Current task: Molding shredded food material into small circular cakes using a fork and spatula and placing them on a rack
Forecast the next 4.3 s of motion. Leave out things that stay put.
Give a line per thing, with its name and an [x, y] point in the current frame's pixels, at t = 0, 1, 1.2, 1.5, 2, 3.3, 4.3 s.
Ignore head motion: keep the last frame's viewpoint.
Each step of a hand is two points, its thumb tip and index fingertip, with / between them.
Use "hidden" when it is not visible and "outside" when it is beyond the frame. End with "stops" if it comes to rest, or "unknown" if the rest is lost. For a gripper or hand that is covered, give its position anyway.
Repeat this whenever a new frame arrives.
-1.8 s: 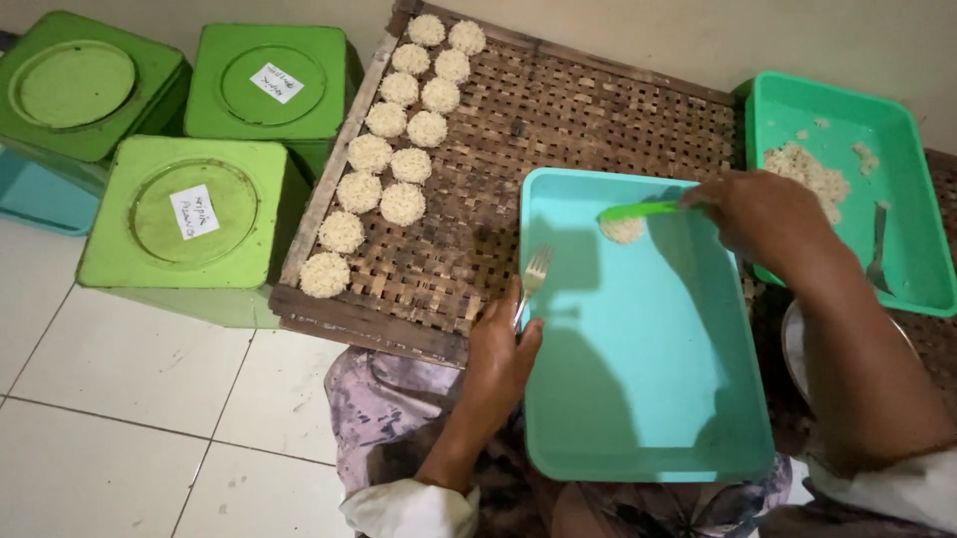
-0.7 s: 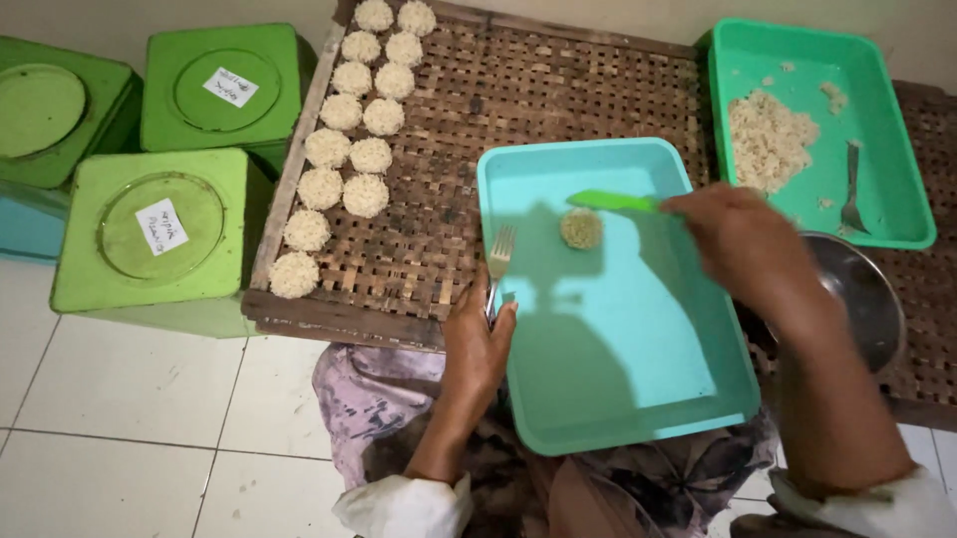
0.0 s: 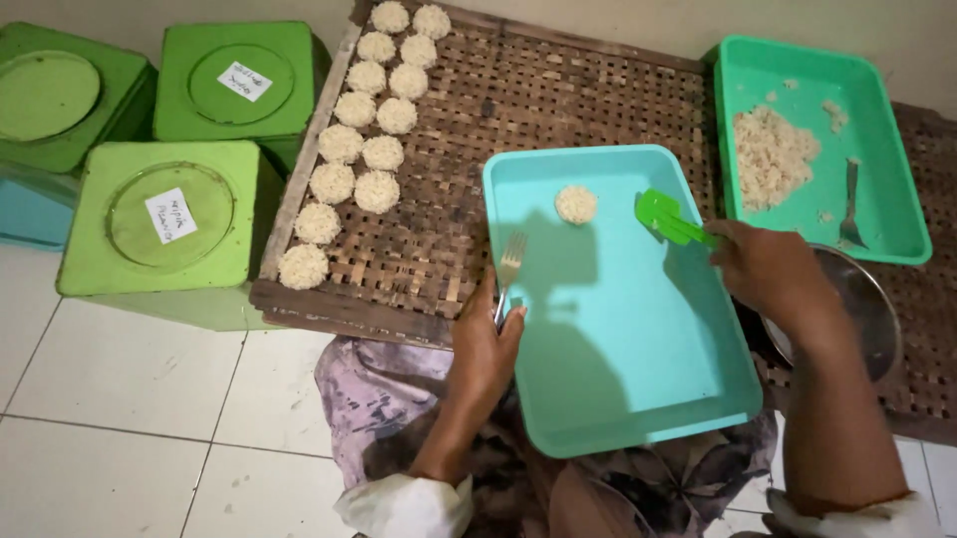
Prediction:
green spatula: [676, 226] [695, 243] [672, 205] [646, 211] [602, 192] [617, 193] [630, 211]
round rice cake: [576, 205] [576, 205] [576, 205] [576, 205] [540, 199] [545, 234] [545, 234]
left hand: [519, 312]/[487, 270] [517, 304]/[486, 267] [518, 311]/[489, 272] [517, 313]/[489, 268] [515, 314]/[487, 272] [519, 332]/[498, 280] [527, 326]/[503, 279]
right hand: [721, 263]/[714, 230] [730, 284]/[722, 253] [720, 244]/[708, 208] [702, 241]/[682, 214] [656, 203]/[636, 188] [684, 210]/[648, 187] [686, 228]/[667, 207]

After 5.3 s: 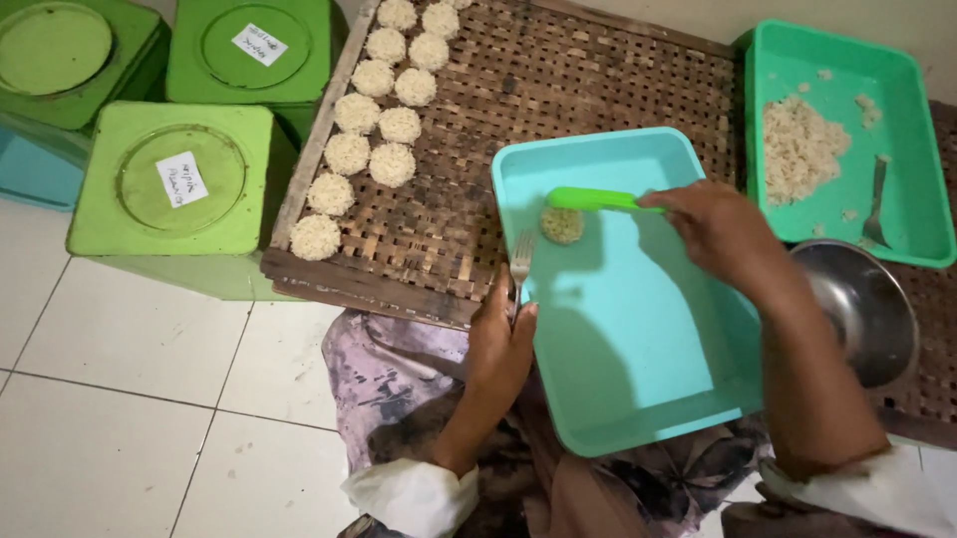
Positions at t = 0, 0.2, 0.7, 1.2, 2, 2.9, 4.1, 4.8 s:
green spatula: [606, 200] [610, 213] [632, 224] [657, 201] [653, 227] [615, 212] [626, 221] [611, 226]
round rice cake: [562, 224] [561, 226] [567, 224] [554, 194] [554, 194] [552, 197] [568, 220] [583, 244]
right hand: [676, 220]/[647, 202] [681, 225]/[651, 212] [715, 261]/[674, 234] [734, 250]/[693, 203] [709, 257]/[689, 236] [667, 238]/[642, 221] [683, 238]/[660, 219] [686, 221]/[648, 216]

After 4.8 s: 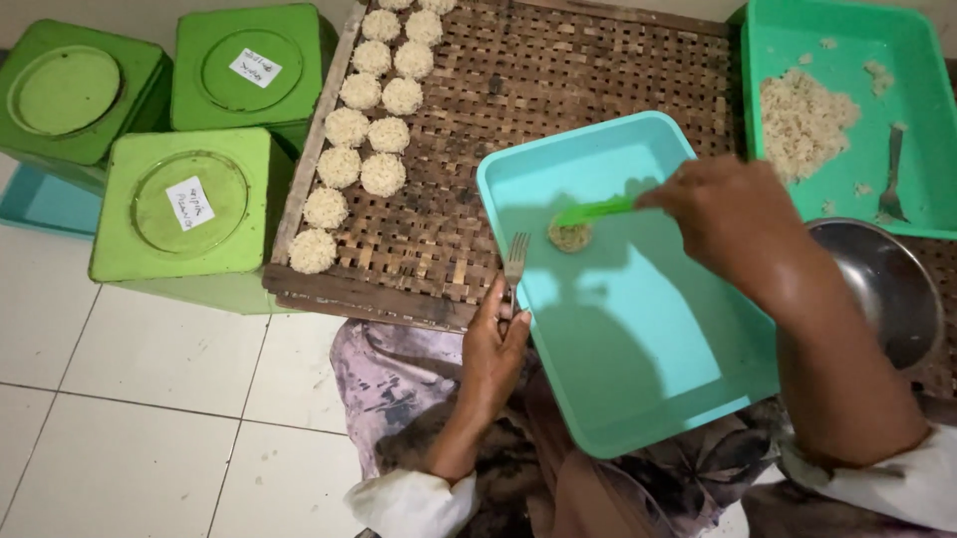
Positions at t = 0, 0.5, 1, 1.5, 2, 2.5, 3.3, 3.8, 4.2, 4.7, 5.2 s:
light blue plastic tray: [628, 282] [628, 280] [630, 277] [633, 277] [637, 281] [637, 281] [629, 277] [631, 278] [621, 278] [556, 251] [556, 251]
green spatula: [603, 209] [608, 208] [619, 210] [634, 190] [687, 228] [641, 215] [639, 207] [649, 202] [608, 230] [610, 204] [446, 191]
metal fork: [514, 272] [508, 271] [507, 269] [509, 271] [491, 254] [498, 254] [500, 257] [503, 257] [501, 259] [470, 254] [320, 276]
round rice cake: [568, 230] [572, 230] [594, 235] [582, 230] [582, 230] [582, 230] [582, 230] [582, 230] [536, 230] [507, 208] [330, 211]
left hand: [525, 314]/[497, 272] [523, 317]/[495, 275] [522, 315]/[494, 274] [524, 320]/[497, 280] [495, 300]/[483, 259] [500, 298]/[487, 258] [510, 297]/[491, 254] [512, 297]/[492, 255] [511, 298]/[490, 252] [467, 292]/[466, 256] [332, 314]/[307, 280]
right hand: [679, 198]/[640, 196] [687, 199]/[653, 195] [714, 220]/[669, 197] [724, 186]/[684, 173] [784, 231]/[749, 215] [717, 225]/[697, 206] [716, 196]/[689, 187] [722, 195]/[701, 182] [659, 210]/[638, 210] [631, 197]/[619, 196] [444, 154]/[433, 165]

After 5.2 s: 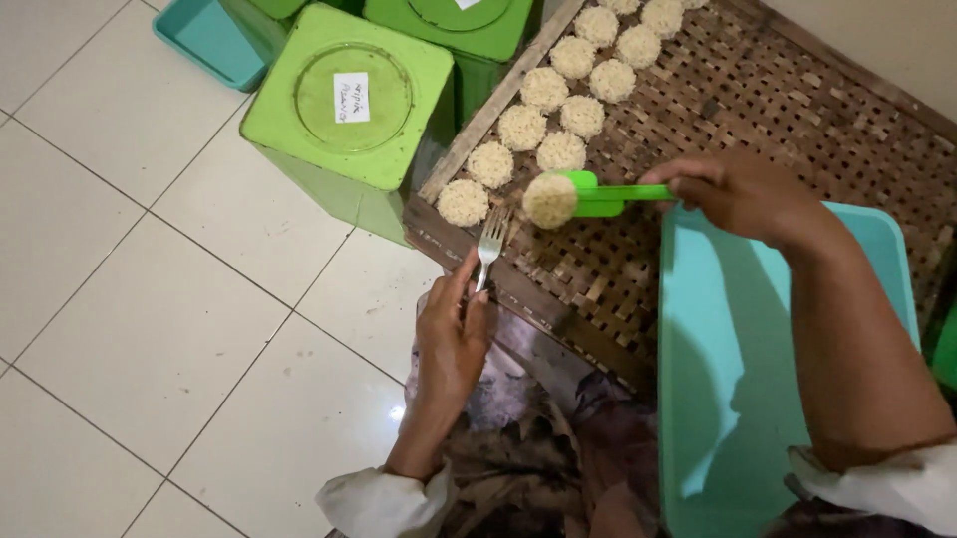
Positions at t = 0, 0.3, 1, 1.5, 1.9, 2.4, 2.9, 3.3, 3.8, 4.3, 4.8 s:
light blue plastic tray: [790, 381] [790, 381] [790, 381] [790, 381] [790, 381] [790, 381] [851, 432] [909, 470] [866, 450] [892, 480] [906, 485]
green spatula: [604, 194] [575, 185] [603, 164] [586, 211] [597, 209] [764, 303] [776, 431] stops
metal fork: [487, 251] [517, 240] [532, 226] [505, 250] [515, 245] [604, 280] [668, 346] [720, 349] [702, 331] [725, 348] [747, 346]
round rice cake: [549, 200] [523, 192] [524, 210] stops
left hand: [483, 295]/[472, 249] [509, 281]/[505, 230] [519, 273]/[519, 222] [495, 295]/[491, 249] [505, 287]/[502, 243] [589, 319]/[586, 293] [659, 394]/[649, 358] [698, 405]/[696, 367] [682, 377]/[676, 340] [703, 394]/[698, 354] [714, 389]/[720, 358]
right hand: [674, 182]/[649, 184] [643, 166]/[614, 172] [676, 147]/[646, 142] [664, 197]/[629, 185] [675, 190]/[649, 185] [888, 411]/[858, 342] outside outside outside outside outside

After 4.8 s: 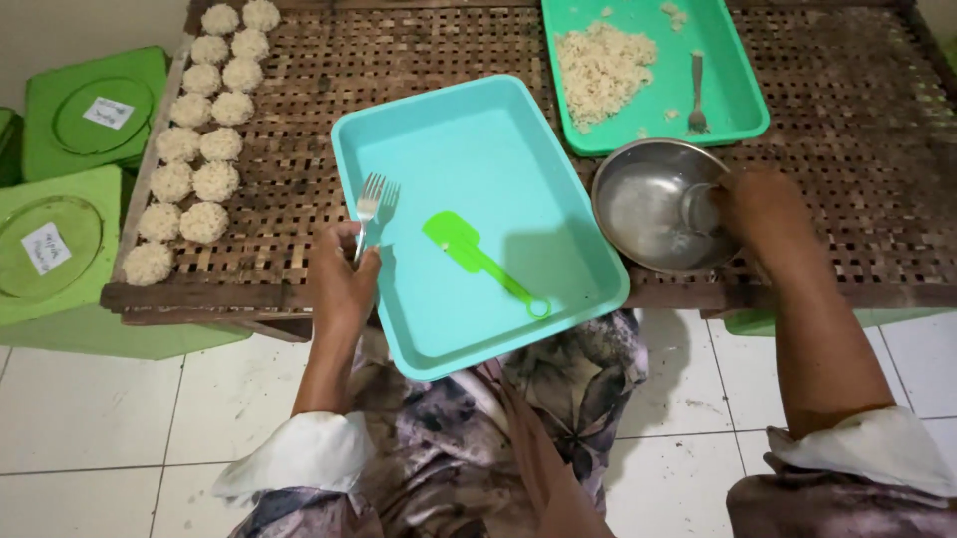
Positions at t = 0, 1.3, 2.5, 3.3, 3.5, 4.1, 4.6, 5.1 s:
light blue plastic tray: [477, 224] [478, 201] [472, 157] [477, 163] [476, 154] [482, 162] stops
metal fork: [366, 214] [366, 178] [369, 125] [371, 126] [369, 120] [376, 130] [365, 143] [373, 139]
steel bowl: [668, 205] [801, 203] [805, 242] [834, 255] [832, 239] [801, 232] stops
ring mold: [703, 208] hidden [833, 242] [868, 266] [868, 252] [664, 214] [642, 210] [620, 209]
ring mold: hidden hidden hidden hidden hidden [675, 217] [653, 214] [630, 211]
left hand: [373, 256]/[361, 234] [364, 219]/[362, 204] [376, 169]/[361, 145] [375, 165]/[364, 146] [373, 157]/[361, 141] [377, 165]/[370, 152] [373, 177]/[359, 166] [377, 172]/[368, 164]
right hand: [720, 201]/[729, 199] [836, 223]/[833, 215] [852, 241]/[846, 210] [884, 267]/[900, 264] [867, 276]/[878, 258] [684, 200]/[665, 188] [651, 194]/[635, 184] [630, 194]/[616, 183]

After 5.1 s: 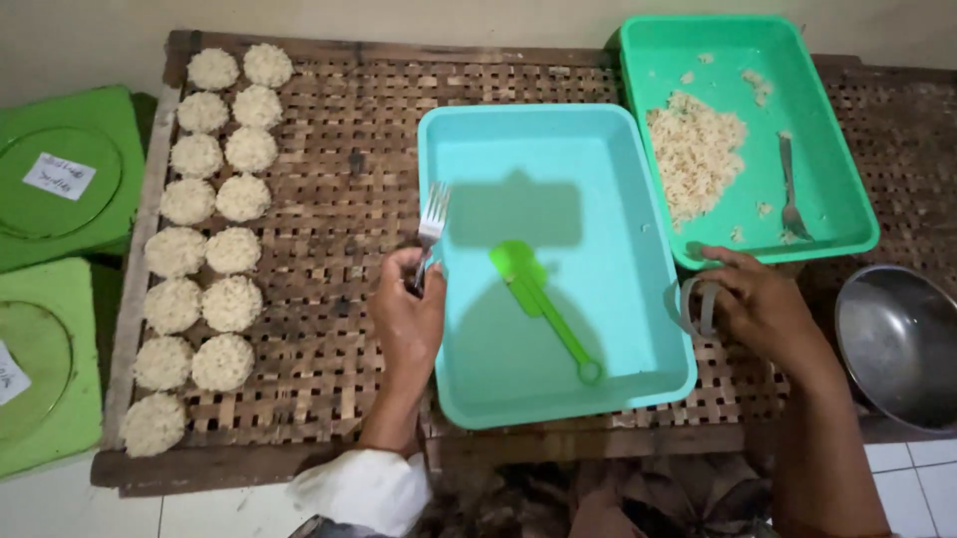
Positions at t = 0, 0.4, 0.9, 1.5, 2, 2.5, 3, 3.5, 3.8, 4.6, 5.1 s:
metal fork: [429, 233] [427, 233] [425, 237] [427, 240] [441, 223] [438, 232] [439, 230] [446, 230] [445, 230] [455, 216] [455, 239]
ring mold: [697, 306] [699, 312] [507, 369] [484, 363] stops
ring mold: [707, 308] [708, 314] [515, 362] [538, 359] [541, 348] stops
left hand: [435, 274]/[421, 262] [433, 274]/[417, 261] [423, 276]/[412, 261] [420, 277]/[413, 264] [439, 261]/[428, 248] [433, 264]/[428, 250] [431, 260]/[427, 249] [437, 262]/[431, 252] [435, 265]/[430, 255] [430, 249]/[428, 241] [433, 260]/[422, 255]
right hand: [716, 297]/[698, 281] [723, 305]/[708, 287] [515, 349]/[513, 338] [549, 344]/[545, 330] [583, 336]/[582, 321] [566, 329]/[568, 305] [552, 314]/[557, 299] [534, 300]/[546, 287] [534, 300]/[550, 291] [554, 285]/[548, 273] [561, 275]/[567, 269]

